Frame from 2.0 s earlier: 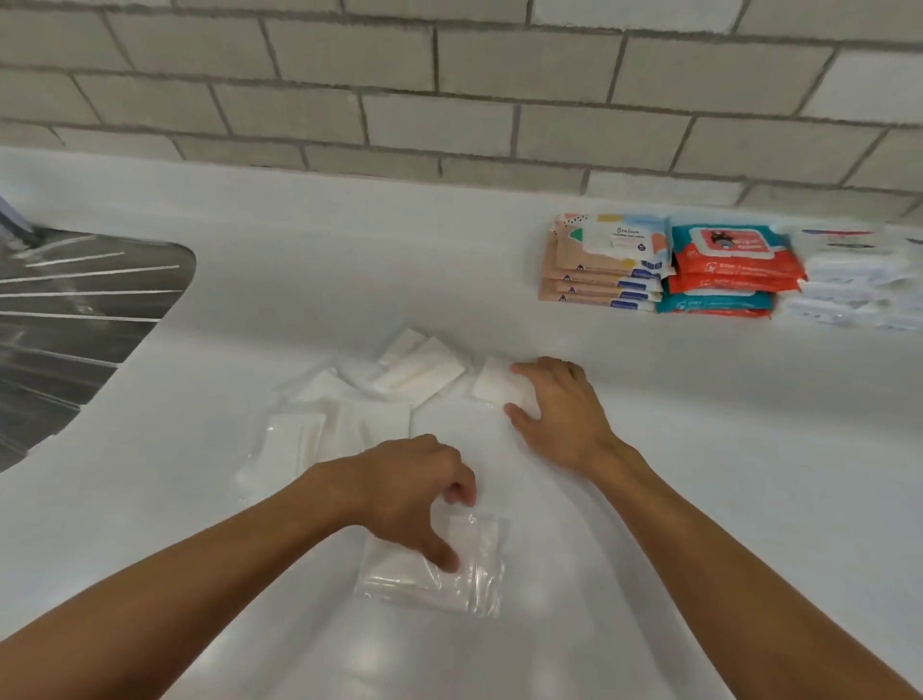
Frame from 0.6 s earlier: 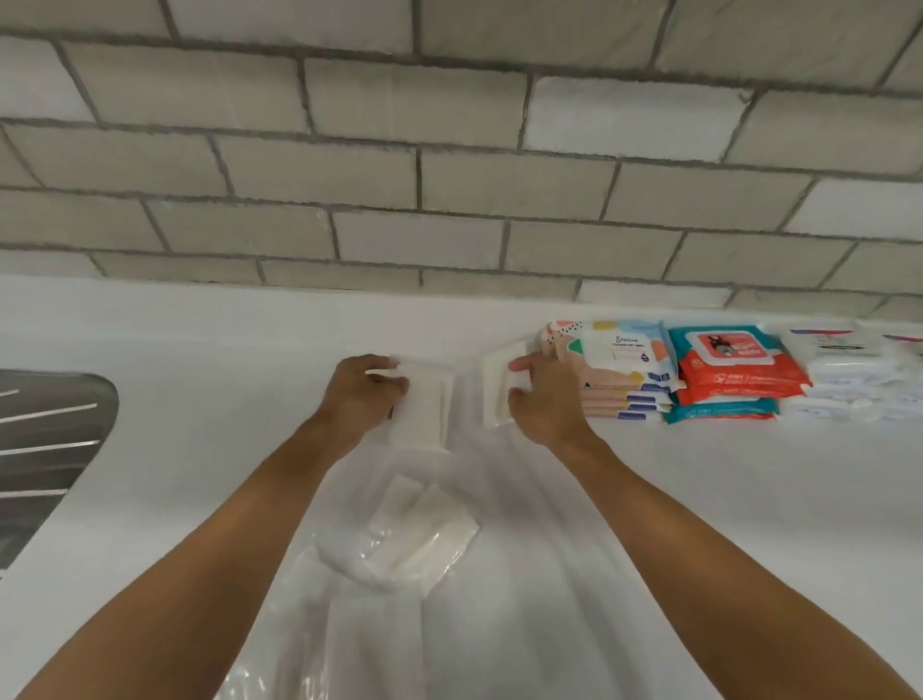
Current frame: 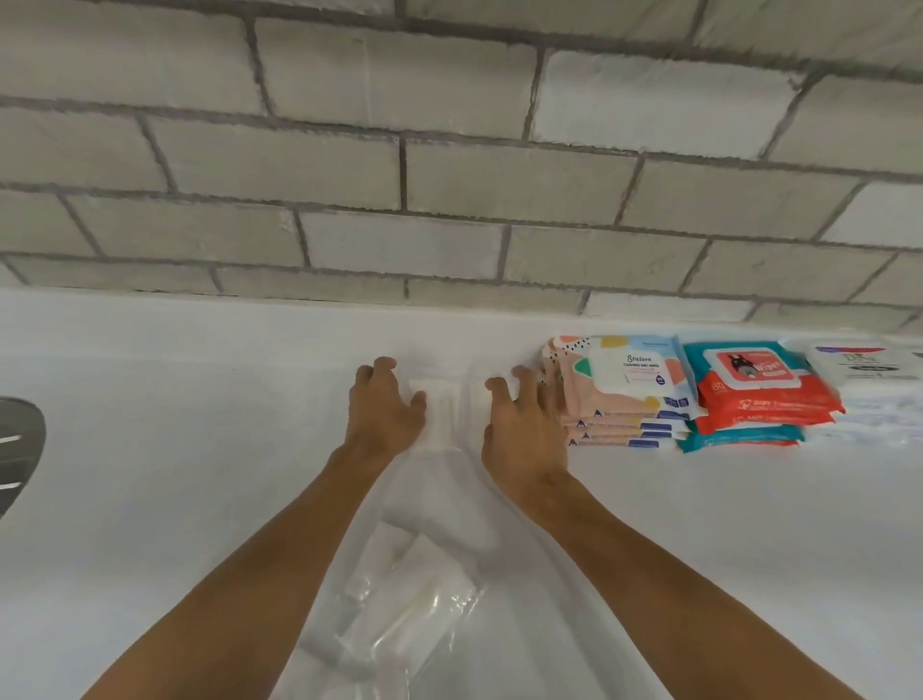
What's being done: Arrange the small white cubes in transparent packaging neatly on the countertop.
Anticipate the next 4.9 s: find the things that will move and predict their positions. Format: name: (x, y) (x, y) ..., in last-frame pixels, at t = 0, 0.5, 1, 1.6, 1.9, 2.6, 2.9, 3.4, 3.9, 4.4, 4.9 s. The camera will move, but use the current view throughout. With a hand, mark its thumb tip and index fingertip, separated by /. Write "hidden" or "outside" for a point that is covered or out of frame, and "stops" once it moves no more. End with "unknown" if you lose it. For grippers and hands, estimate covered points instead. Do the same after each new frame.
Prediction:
white packet in clear wrap: (411, 603) (411, 603) (411, 603) (411, 603) (411, 603) (422, 582) (423, 580) (426, 552) (418, 464) (439, 406) (441, 410)
white packet in clear wrap: hidden hidden hidden outside outside outside outside (564, 632) (534, 466) (500, 403) (493, 411)
left hand: (423, 391)/(392, 362) (446, 430)/(445, 393) (448, 431)/(442, 390) (422, 467)/(431, 428) (433, 560)/(444, 530) (444, 632)/(395, 551) (439, 624)/(388, 563) (416, 554)/(391, 527) (420, 452)/(375, 417) (443, 398)/(414, 367) (455, 403)/(420, 377)
right hand: (504, 431)/(494, 381) (488, 436)/(489, 407) (489, 438)/(488, 408) (492, 485)/(482, 460) (491, 640)/(475, 622) outside outside (593, 643)/(577, 613) (532, 470)/(564, 422) (508, 398)/(532, 346) (518, 436)/(498, 376)

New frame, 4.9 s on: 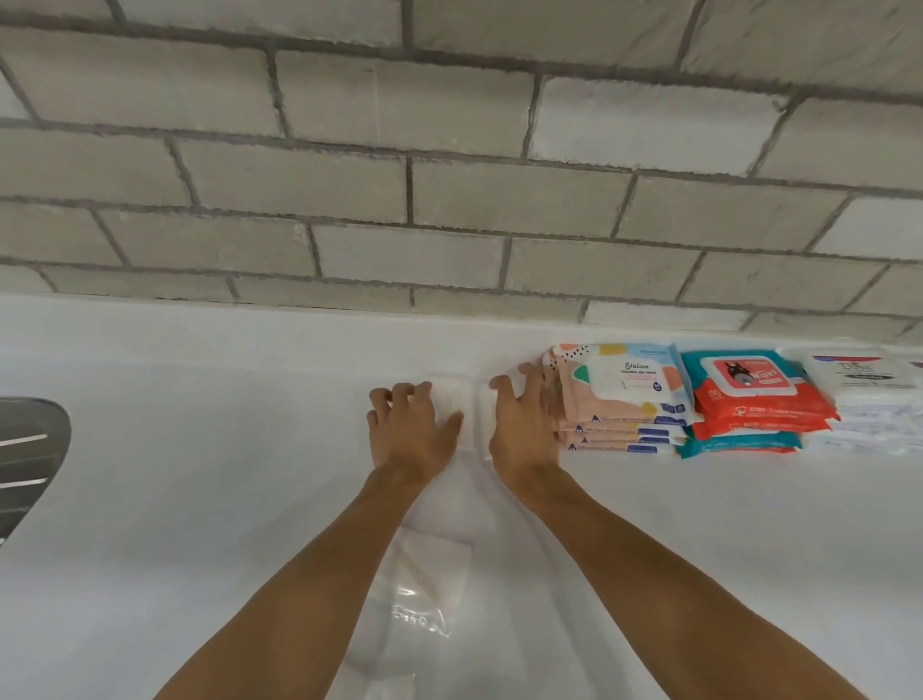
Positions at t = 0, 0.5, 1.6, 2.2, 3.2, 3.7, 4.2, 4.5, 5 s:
white packet in clear wrap: (495, 416) (497, 408) (510, 437) (510, 437) (510, 437) hidden hidden hidden hidden
white packet in clear wrap: (389, 688) (389, 688) (389, 688) (378, 695) (408, 544) (431, 412) (451, 411) stops
white packet in clear wrap: (424, 577) (424, 577) (411, 579) (471, 616) (481, 565) (518, 412) (500, 409) stops
left hand: (458, 407)/(425, 382) (455, 409)/(429, 392) (379, 638)/(379, 598) (402, 698)/(410, 654) (422, 557)/(424, 534) (440, 407)/(425, 390) (455, 397)/(420, 380) (449, 397)/(407, 387) (440, 386)/(400, 391)
right hand: (519, 440)/(500, 381) (490, 414)/(494, 390) (413, 590)/(432, 517) (465, 605)/(490, 594) (467, 545)/(473, 521) (516, 416)/(537, 376) (512, 422)/(510, 372) (507, 445)/(497, 419) (488, 424)/(492, 400)

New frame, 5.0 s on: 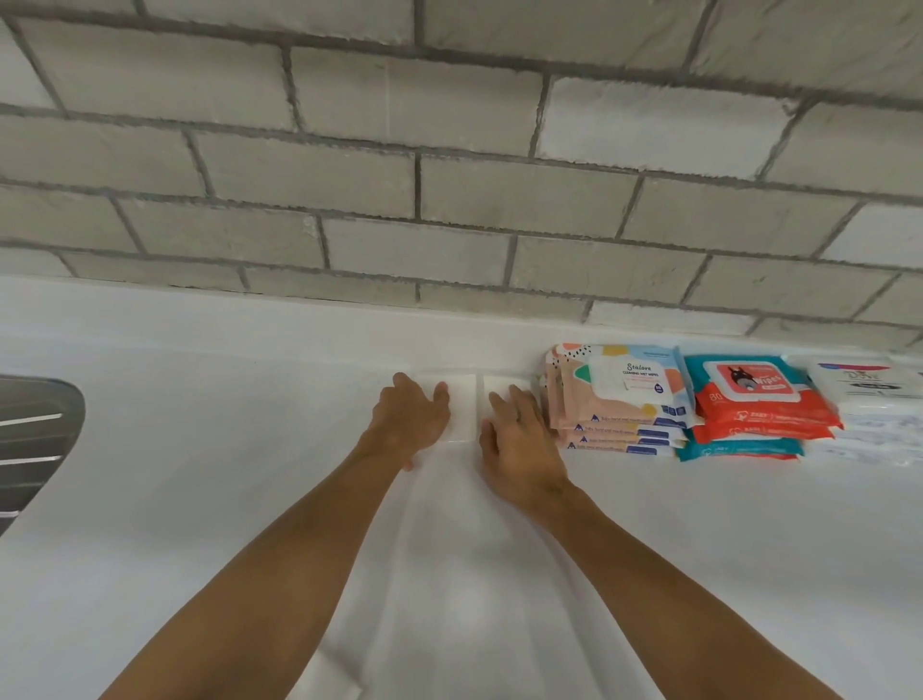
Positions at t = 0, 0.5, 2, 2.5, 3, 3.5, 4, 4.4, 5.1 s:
white packet in clear wrap: outside outside outside outside outside outside (275, 624) (356, 476) (451, 398)
white packet in clear wrap: hidden hidden outside (245, 692) outside outside (383, 673) (464, 513) (504, 400)
left hand: (443, 381)/(404, 385) (454, 441)/(442, 389) (248, 681)/(261, 635) outside/(184, 666) outside outside (237, 633)/(272, 597) (351, 481)/(357, 450) (460, 378)/(421, 355)
right hand: (489, 420)/(494, 396) (501, 437)/(495, 400) outside/(299, 696) outside/(279, 682) outside outside (384, 665)/(403, 602) (462, 506)/(499, 463) (525, 397)/(535, 343)

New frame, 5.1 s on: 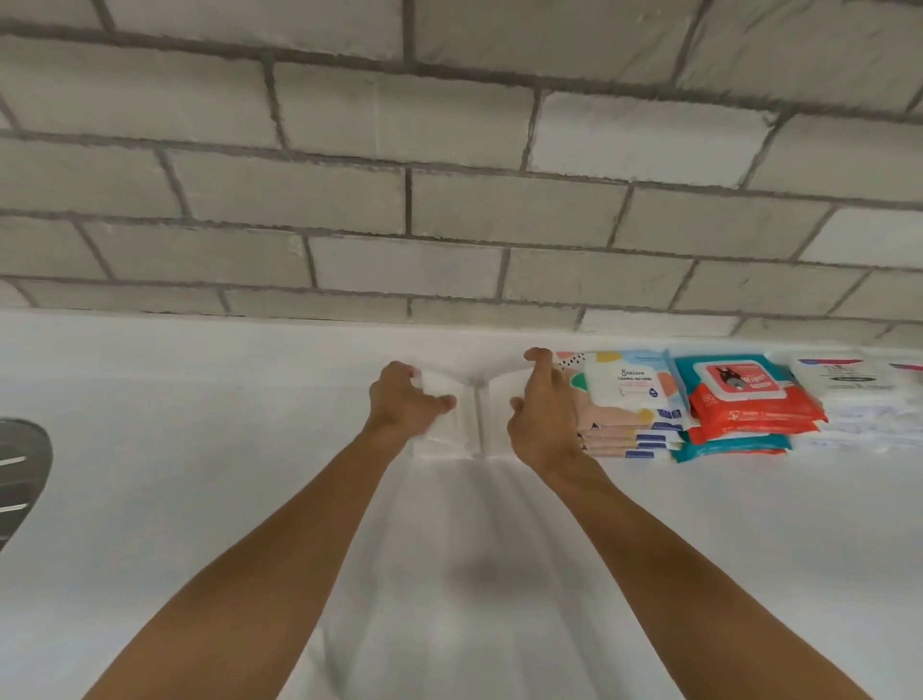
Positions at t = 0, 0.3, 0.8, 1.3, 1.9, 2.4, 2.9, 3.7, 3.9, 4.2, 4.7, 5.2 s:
white packet in clear wrap: (447, 413) (447, 416) (446, 417) (439, 421) (437, 436) (437, 436) (437, 436) (437, 436) (437, 436) (437, 436) hidden hidden
white packet in clear wrap: (503, 413) (496, 415) (497, 412) (503, 412) (505, 438) (505, 438) (505, 438) (505, 438) (505, 438) (505, 438) hidden hidden
white packet in clear wrap: hidden hidden hidden hidden hidden hidden (292, 643) (304, 587) (328, 597) (370, 547) (418, 422) (445, 417)
white packet in clear wrap: (310, 671) (310, 671) (310, 671) (310, 671) (310, 671) (295, 685) (364, 656) (433, 592) (439, 588) (473, 524) (508, 420) (504, 410)
left hand: (456, 392)/(414, 371) (453, 402)/(411, 375) (445, 402)/(411, 384) (417, 402)/(406, 395) (314, 577)/(322, 559) (243, 658)/(260, 613) (267, 666)/(285, 631) (289, 611)/(311, 574) (324, 588)/(347, 580) (363, 544)/(377, 530) (408, 416)/(404, 427) (436, 404)/(407, 390)
right hand: (523, 409)/(531, 354) (517, 431)/(507, 369) (500, 424)/(495, 401) (477, 433)/(469, 403) outside/(349, 609) outside/(318, 623) outside/(375, 666) (448, 617)/(449, 598) (453, 616)/(455, 588) (486, 544)/(493, 518) (528, 421)/(542, 388) (528, 410)/(521, 387)

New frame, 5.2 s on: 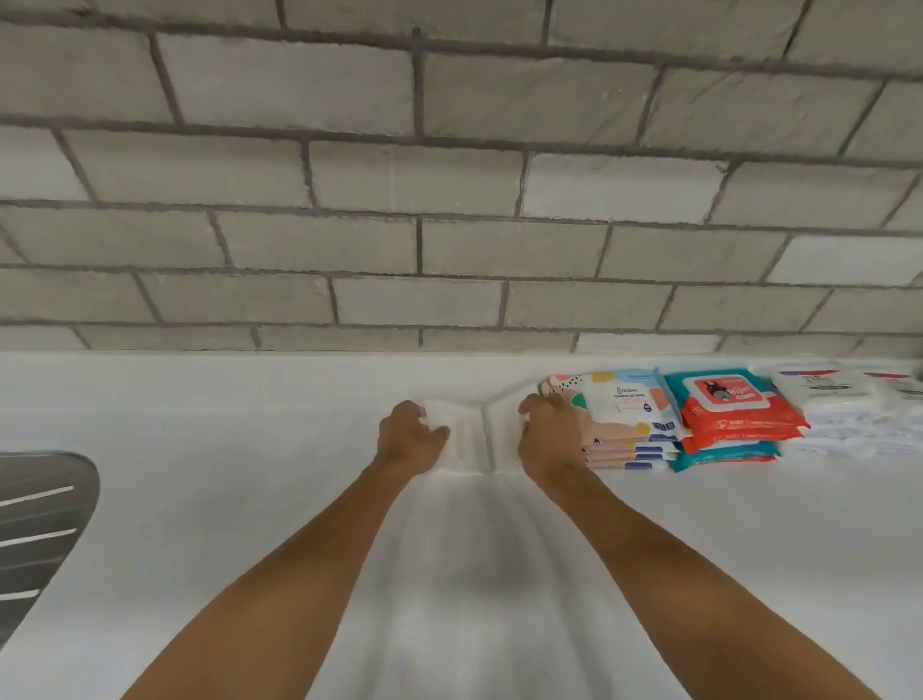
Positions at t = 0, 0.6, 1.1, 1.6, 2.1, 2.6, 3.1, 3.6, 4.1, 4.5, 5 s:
white packet in clear wrap: (456, 436) (454, 436) (457, 437) (456, 437) (444, 439) (432, 437) (363, 435) (270, 434) (224, 438) stops
left hand: (448, 424)/(420, 413) (449, 426)/(414, 424) (477, 455)/(418, 416) (459, 429)/(420, 423) (429, 431)/(399, 425) (417, 440)/(407, 452) (337, 439)/(333, 456) (231, 442)/(236, 458) (180, 446)/(184, 460) (202, 420)/(194, 395) (427, 433)/(425, 408)
right hand: (532, 427)/(525, 406) (510, 448)/(501, 422) (539, 487)/(540, 463) (473, 489)/(475, 487) (451, 482)/(451, 479) (434, 442)/(452, 431) (384, 439)/(389, 426) (297, 437)/(301, 442) (233, 448)/(254, 427) (268, 435)/(259, 424) (479, 459)/(471, 448)

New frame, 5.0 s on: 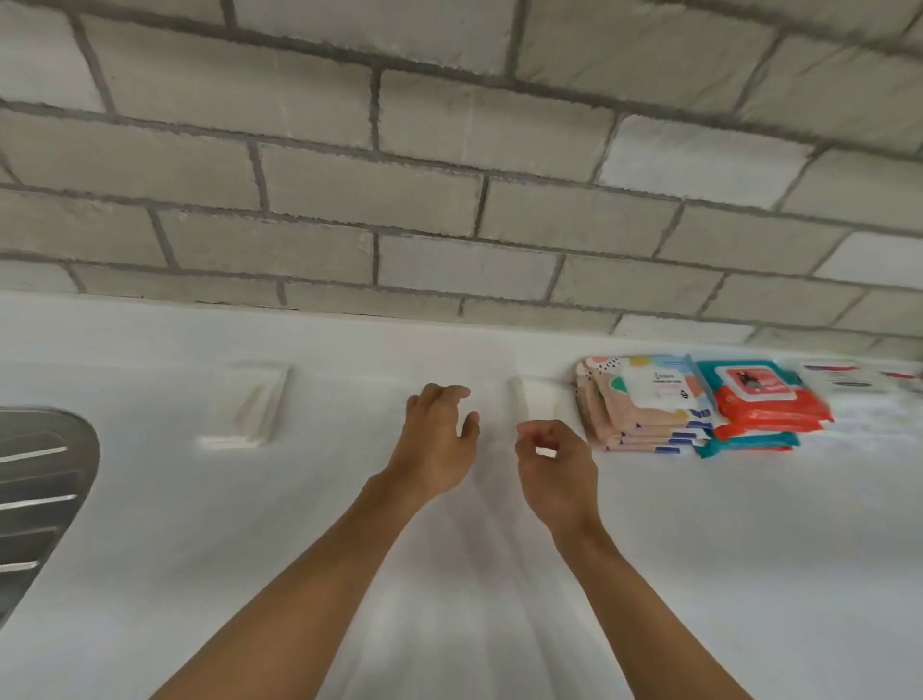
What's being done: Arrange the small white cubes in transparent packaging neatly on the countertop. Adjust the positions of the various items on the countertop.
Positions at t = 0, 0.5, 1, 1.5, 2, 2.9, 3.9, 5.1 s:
white packet in clear wrap: (245, 406) (245, 406) (245, 406) (245, 406) (245, 406) hidden (247, 407) (299, 444)
white packet in clear wrap: (545, 404) (554, 413) (550, 412) (524, 406) (497, 405) (343, 407) (308, 405) (369, 436)
left hand: (473, 408)/(467, 382) (545, 416)/(518, 398) (532, 408)/(512, 399) (507, 409)/(500, 421) (470, 407)/(474, 423) (265, 361)/(260, 342) (233, 395)/(210, 404) (643, 438)/(624, 391)
right hand: (528, 438)/(519, 426) (586, 456)/(592, 449) (565, 440)/(556, 444) (537, 425)/(545, 434) (511, 412)/(510, 414) (366, 413)/(369, 414) (325, 403)/(345, 378) (709, 485)/(699, 452)

